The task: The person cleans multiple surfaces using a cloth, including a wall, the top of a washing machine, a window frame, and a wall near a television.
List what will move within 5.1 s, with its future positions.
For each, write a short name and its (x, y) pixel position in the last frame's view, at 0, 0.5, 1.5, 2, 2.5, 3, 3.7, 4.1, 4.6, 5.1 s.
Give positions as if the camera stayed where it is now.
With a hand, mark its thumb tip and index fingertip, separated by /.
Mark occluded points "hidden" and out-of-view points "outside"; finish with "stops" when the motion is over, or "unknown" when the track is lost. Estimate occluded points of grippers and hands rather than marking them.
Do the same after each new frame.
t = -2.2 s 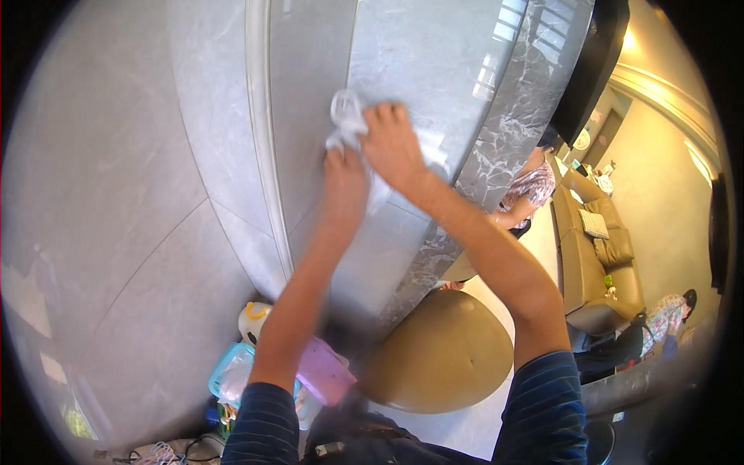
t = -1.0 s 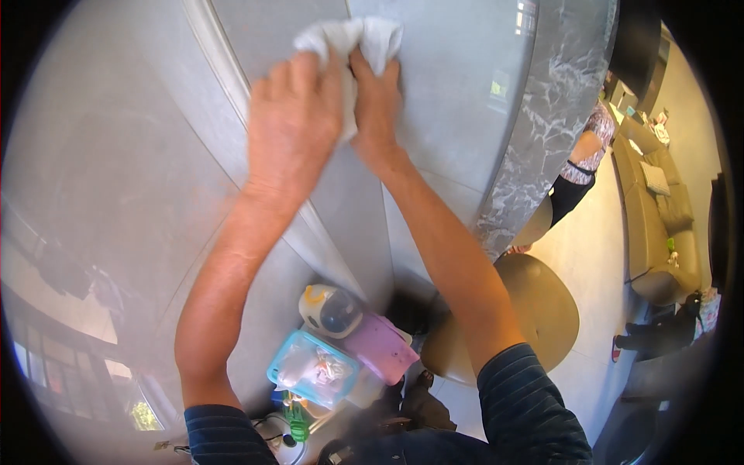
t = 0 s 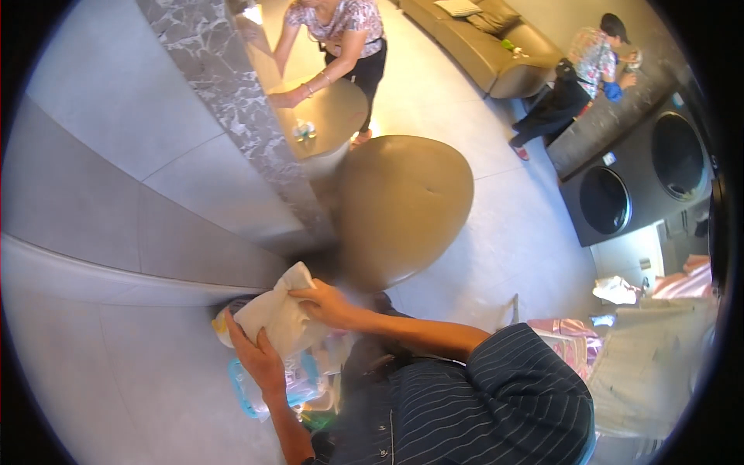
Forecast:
white cleaning cloth: (280, 314) (361, 296) (477, 311) (469, 325) (467, 328) (454, 330) (450, 332) (448, 335) (466, 331) (467, 327)
left hand: (258, 330)/(228, 312) (328, 315)/(316, 292) (468, 294)/(469, 286) (465, 307)/(464, 308) (448, 311)/(457, 302) (446, 321)/(458, 306) (420, 321)/(427, 315) (413, 333)/(421, 327) (447, 323)/(458, 314) (454, 323)/(464, 313)
right hand: (305, 309)/(290, 295) (394, 292)/(395, 263) (490, 328)/(513, 322) (486, 344)/(467, 332) (485, 348)/(486, 334) (465, 347)/(467, 340) (472, 350)/(475, 340) (471, 353)/(471, 343) (482, 351)/(484, 342) (488, 350)/(492, 338)

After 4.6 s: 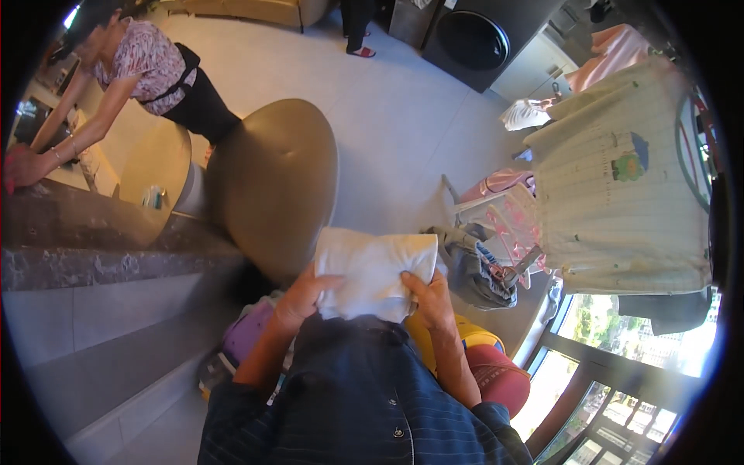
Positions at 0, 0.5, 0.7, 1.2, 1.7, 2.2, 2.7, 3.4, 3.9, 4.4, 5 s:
white cleaning cloth: (372, 272) (371, 267) (365, 266) (360, 268) (360, 252) (362, 219) (402, 177) (415, 88) (412, 54) (457, 38) (510, 43)
left hand: (339, 282)/(351, 262) (345, 278)/(354, 258) (341, 277)/(352, 250) (332, 279)/(341, 254) (326, 257)/(330, 239) (337, 203)/(363, 211) (380, 163)/(404, 174) (416, 73)/(434, 88) (406, 47)/(418, 57) (451, 34)/(463, 46) (505, 37)/(514, 52)
right hand: (404, 279)/(405, 266) (412, 272)/(413, 255) (410, 268)/(405, 258) (389, 275)/(386, 264) (382, 260)/(382, 251) (362, 232)/(365, 219) (400, 180)/(402, 169) (414, 89)/(417, 91) (414, 46)/(413, 53) (464, 32)/(459, 38) (516, 35)/(511, 41)

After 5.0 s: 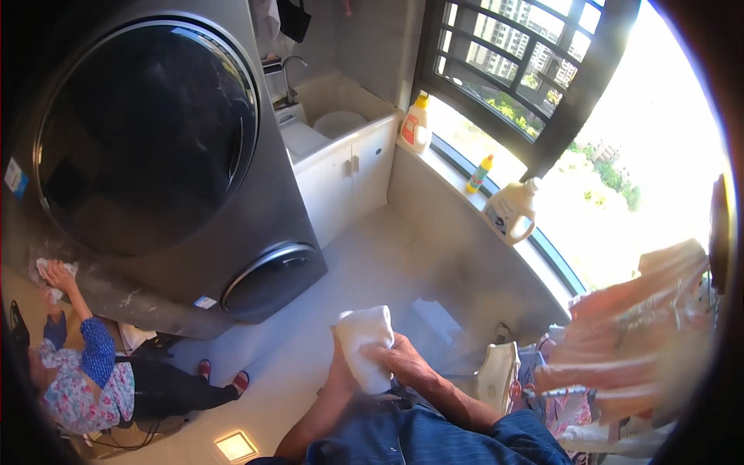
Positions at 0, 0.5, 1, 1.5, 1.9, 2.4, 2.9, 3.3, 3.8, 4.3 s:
white cleaning cloth: (365, 344) (392, 254) (425, 183) (424, 143) (395, 88) (403, 24) (391, 26) (383, 40) (365, 49) (418, 44)
left hand: (336, 327)/(368, 321) (373, 239)/(399, 239) (405, 174)/(418, 183) (412, 138)/(417, 151) (390, 95)/(383, 97) (405, 25)/(395, 26) (392, 32)/(384, 33) (386, 44)/(379, 43) (361, 63)/(359, 60) (411, 50)/(400, 46)
right hand: (366, 348)/(362, 344) (392, 253)/(389, 253) (427, 182)/(433, 172) (428, 143)/(447, 130) (410, 87)/(412, 66) (417, 26)/(405, 15) (397, 34)/(393, 25) (392, 47)/(388, 38) (368, 51)/(364, 39) (426, 51)/(427, 37)

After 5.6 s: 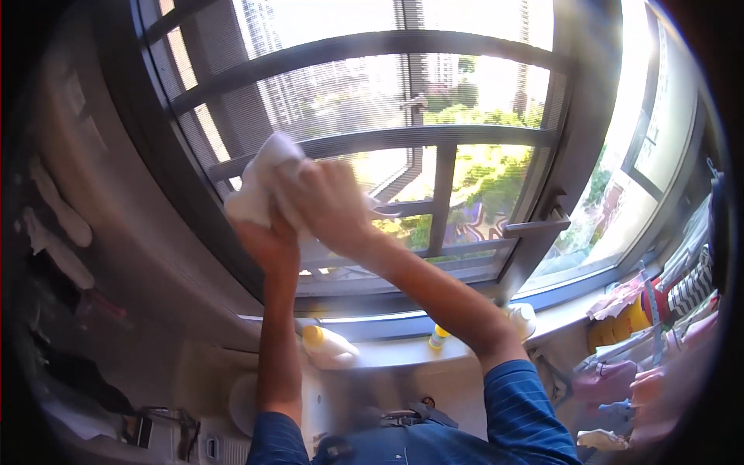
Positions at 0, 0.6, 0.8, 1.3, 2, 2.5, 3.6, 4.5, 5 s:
white cleaning cloth: (267, 181) (462, 84) (562, 100) (264, 94) (324, 375) outside hidden hidden outside
left hand: (274, 195)/(248, 190) (434, 86)/(395, 55) (543, 116)/(548, 88) (246, 117)/(217, 111) (314, 378)/(293, 373) outside unknown
right hand: (294, 199)/(284, 176) (483, 99)/(498, 57) (555, 128)/(576, 101) (308, 101)/(276, 62) (336, 354)/(315, 338) outside unknown

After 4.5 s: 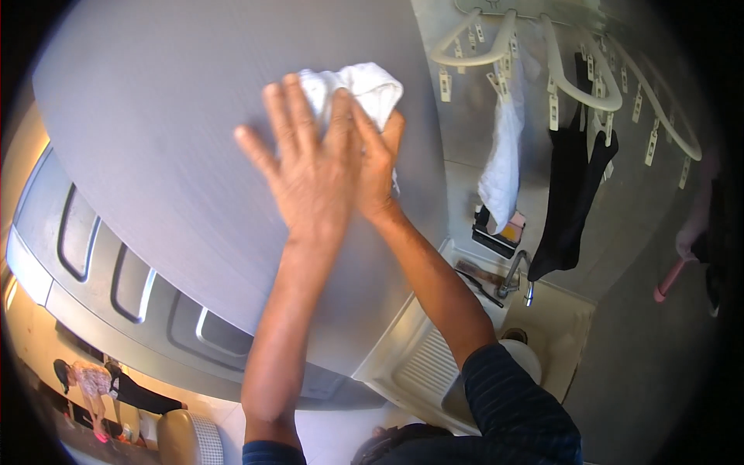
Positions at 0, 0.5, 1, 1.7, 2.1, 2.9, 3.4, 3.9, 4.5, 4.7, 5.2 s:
white cleaning cloth: (352, 99) (420, 212) (418, 172) (339, 364) (337, 294) (346, 445) outside outside outside outside outside
left hand: (342, 132)/(336, 98) (404, 239)/(401, 213) (406, 197)/(401, 172) (324, 380)/(321, 377) (331, 328)/(323, 319) (330, 439)/(319, 429) outside outside outside outside outside
right hand: (352, 127)/(352, 101) (410, 223)/(420, 211) (408, 186)/(421, 171) (339, 379)/(348, 361) (332, 323)/(353, 292) (348, 437)/(342, 422) outside/(281, 464) outside outside outside outside

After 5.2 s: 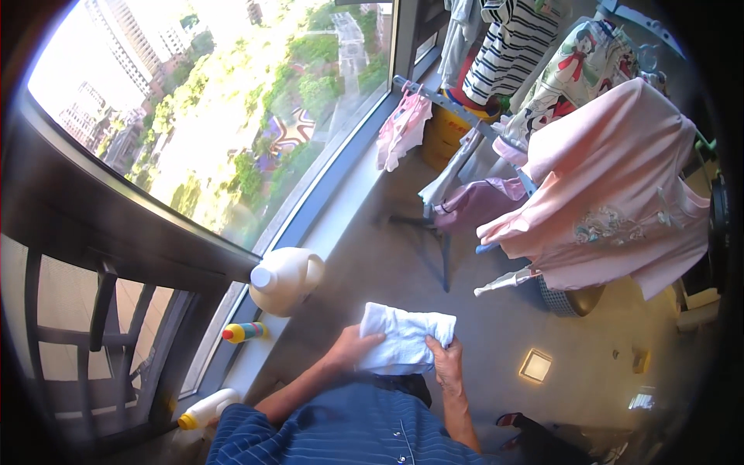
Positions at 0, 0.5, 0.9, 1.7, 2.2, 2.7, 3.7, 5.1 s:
white cleaning cloth: (403, 339) (419, 329) (420, 293) (393, 246) (399, 249) (397, 244) (393, 244) (396, 268)
left hand: (383, 338)/(384, 332) (407, 328)/(411, 316) (406, 289)/(409, 280) (373, 241)/(378, 236) (378, 240)/(385, 234) (387, 235)/(394, 224) (384, 227)/(393, 224) (394, 262)/(401, 262)
right hand: (427, 338)/(432, 326) (438, 324)/(440, 313) (439, 292)/(439, 287) (413, 243)/(419, 234) (419, 247)/(424, 241) (412, 237)/(415, 239) (411, 236)/(408, 242) (416, 267)/(411, 276)

